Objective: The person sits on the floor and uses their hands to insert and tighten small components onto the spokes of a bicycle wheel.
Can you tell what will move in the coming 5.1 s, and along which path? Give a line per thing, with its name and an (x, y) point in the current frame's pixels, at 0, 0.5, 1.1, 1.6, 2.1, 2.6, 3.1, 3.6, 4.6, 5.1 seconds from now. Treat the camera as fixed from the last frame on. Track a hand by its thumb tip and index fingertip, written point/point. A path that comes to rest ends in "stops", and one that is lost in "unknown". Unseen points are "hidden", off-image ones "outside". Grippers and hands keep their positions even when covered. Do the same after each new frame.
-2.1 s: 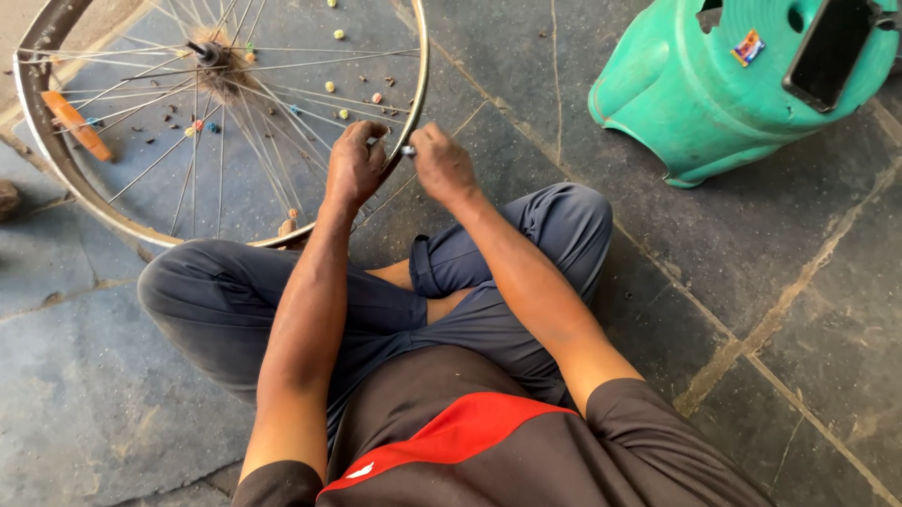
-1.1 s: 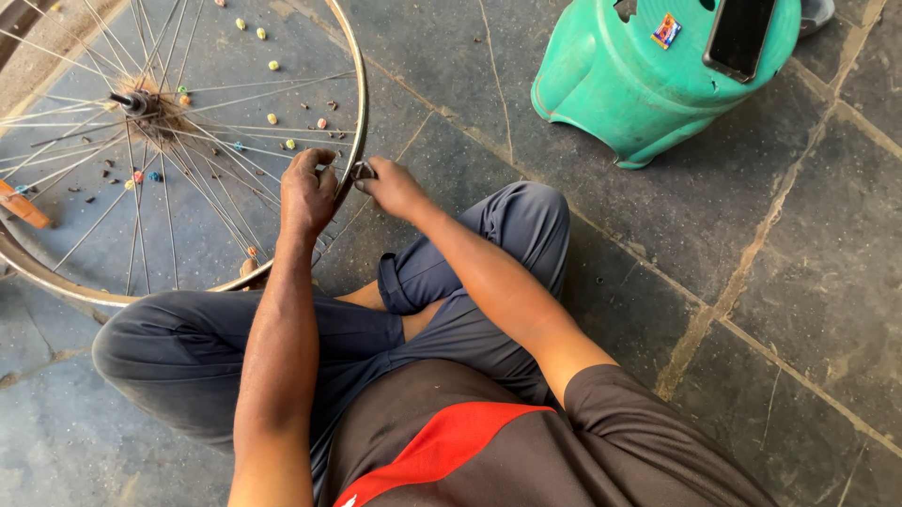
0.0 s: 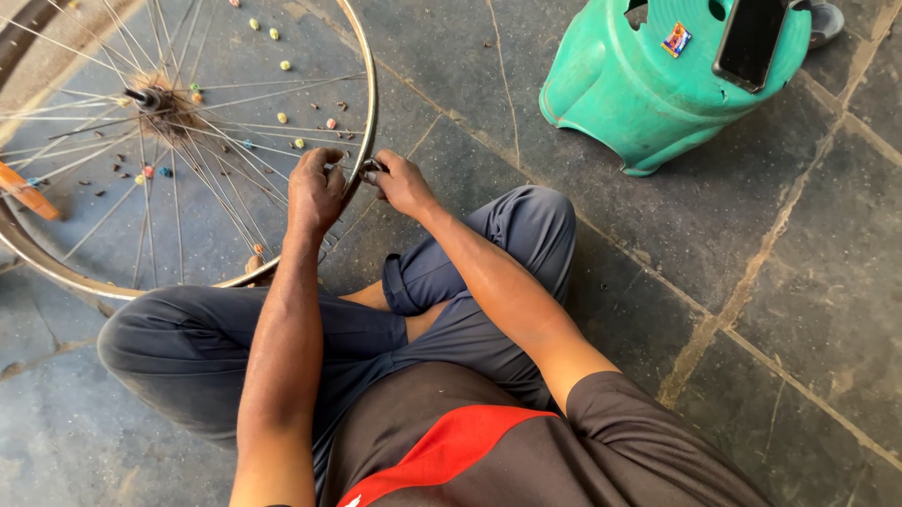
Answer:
left hand: (332, 169)/(336, 154) (345, 171)/(338, 157) (337, 168)/(339, 155) (345, 169)/(342, 155) (359, 178)/(342, 155) (359, 172)/(343, 157) (354, 162)/(342, 153) stops
right hand: (370, 174)/(374, 175) (372, 172)/(371, 165) (370, 167)/(373, 173) (375, 174)/(371, 174) (373, 181)/(365, 181) (374, 167)/(375, 184) (382, 180)/(395, 174) (370, 168)/(371, 174) stops

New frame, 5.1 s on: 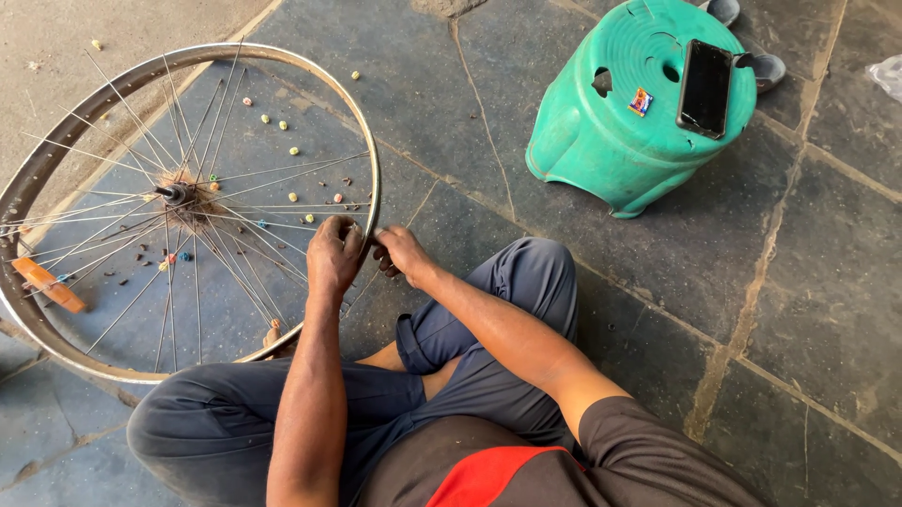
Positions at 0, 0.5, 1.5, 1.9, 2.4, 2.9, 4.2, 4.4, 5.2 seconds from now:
bicycle wheel with bent rim and loose spokes: (185, 197) (184, 198) (189, 217) (198, 215) (185, 214) (178, 213) (160, 214) (164, 205) (185, 198)
ring-shaped metal spoke wrench: (378, 246) (383, 251) (392, 261) (395, 260) (391, 259) (404, 254) stops
left hand: (354, 228)/(347, 223) (355, 229)/(348, 224) (348, 230)/(345, 226) (349, 227)/(348, 225) (345, 229)/(343, 228) (347, 230)/(340, 225) (268, 235)/(239, 203) (275, 232)/(244, 204) (248, 232)/(209, 244)
right hand: (376, 232)/(375, 241) (375, 236)/(376, 239) (379, 240)/(379, 243) (381, 234)/(381, 243) (376, 236)/(376, 243) (385, 236)/(386, 227) (348, 228)/(345, 238) (355, 230)/(351, 243) (368, 238)/(369, 240)

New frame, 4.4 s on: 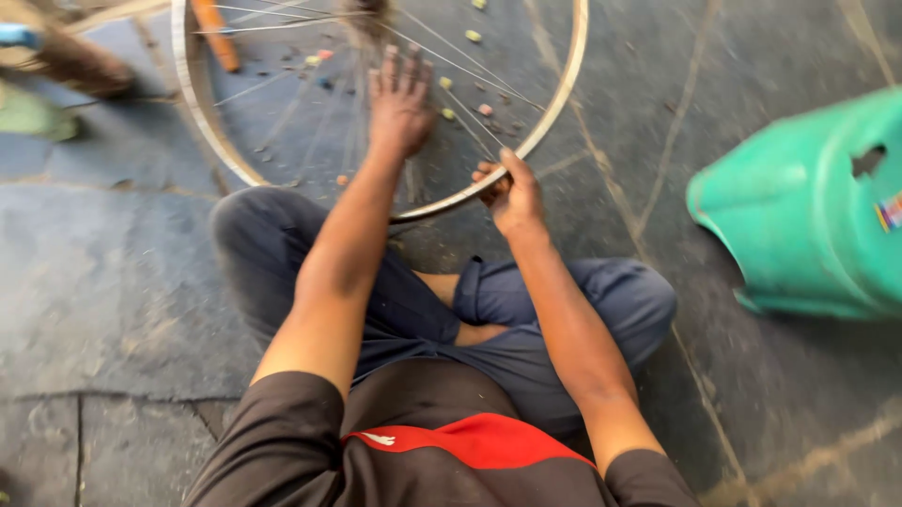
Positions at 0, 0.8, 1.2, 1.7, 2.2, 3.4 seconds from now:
bicycle wheel with bent rim and loose spokes: (369, 17) (389, 22) (379, 22) (373, 14) (454, 48) (435, 1)
left hand: (434, 106)/(427, 63) (414, 91)/(375, 79) (415, 50)/(381, 50) (404, 70)/(394, 50) (454, 94)/(453, 85) (434, 23)/outside
right hand: (507, 153)/(493, 162) (510, 168)/(508, 170) (512, 150)/(508, 159) (513, 156)/(529, 142) (561, 240)/(595, 223) (601, 253)/(612, 238)

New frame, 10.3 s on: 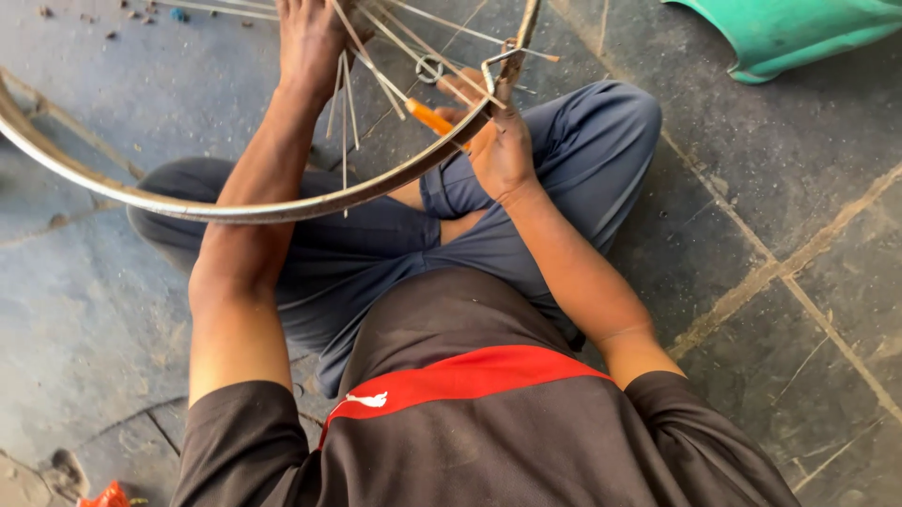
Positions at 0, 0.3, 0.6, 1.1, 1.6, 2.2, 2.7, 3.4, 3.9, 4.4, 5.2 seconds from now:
bicycle wheel with bent rim and loose spokes: (289, 35) (264, 31) (242, 31) (233, 31) (239, 14) (237, 14) (241, 0) outside outside (257, 74) (298, 99)
ring-shaped metal spoke wrench: (430, 69) (430, 69) (430, 69) hidden hidden (453, 87) (453, 56) (464, 87) (467, 106) (429, 147) (409, 110)
right hand: (498, 96)/(467, 70) (491, 64)/(447, 68) (478, 34)/(443, 51) (429, 96)/(424, 81) (438, 101)/(442, 99) (466, 75)/(463, 72) (472, 42)/(465, 34) (451, 18)/(451, 49) (453, 52)/(457, 74) (430, 101)/(440, 125) (449, 97)/(439, 81)

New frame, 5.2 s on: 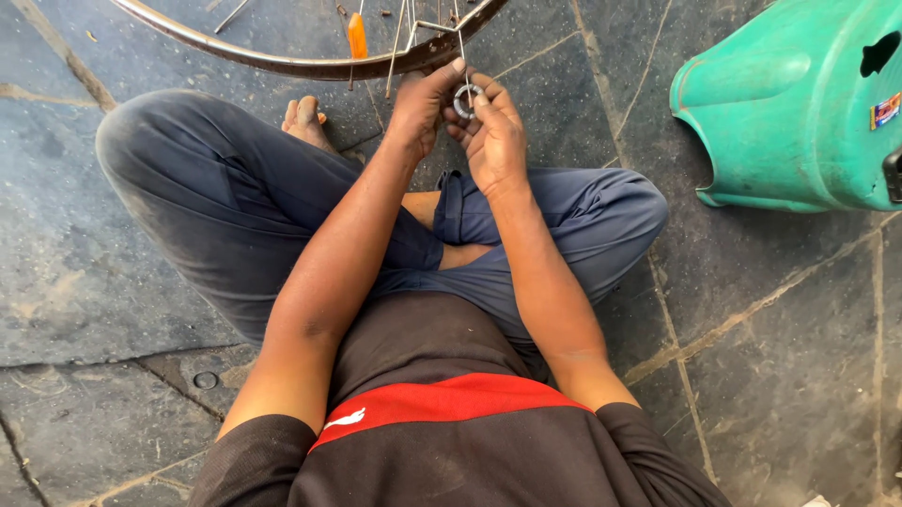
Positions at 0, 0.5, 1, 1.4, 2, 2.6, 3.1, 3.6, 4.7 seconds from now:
bicycle wheel with bent rim and loose spokes: (310, 14) (312, 11) (307, 8) (304, 6) (305, 6) (302, 1) (306, 1) (305, 2) outside
ring-shaped metal spoke wrench: (468, 101) (468, 110) (471, 113) (472, 123) (467, 107) (471, 108) (472, 110) (473, 108) (468, 114)
left hand: (459, 62)/(469, 77) (459, 65)/(467, 79) (461, 76)/(461, 64) (464, 75)/(462, 62) (463, 76)/(460, 59) (462, 77)/(461, 61) (463, 79)/(461, 61) (462, 75)/(460, 60) (471, 86)/(472, 60)
right hand: (482, 99)/(476, 78) (473, 113)/(467, 92) (473, 118)/(479, 101) (479, 117)/(472, 107) (479, 108)/(467, 96) (474, 109)/(474, 96) (477, 114)/(478, 99) (468, 112)/(469, 86) (484, 104)/(483, 94)

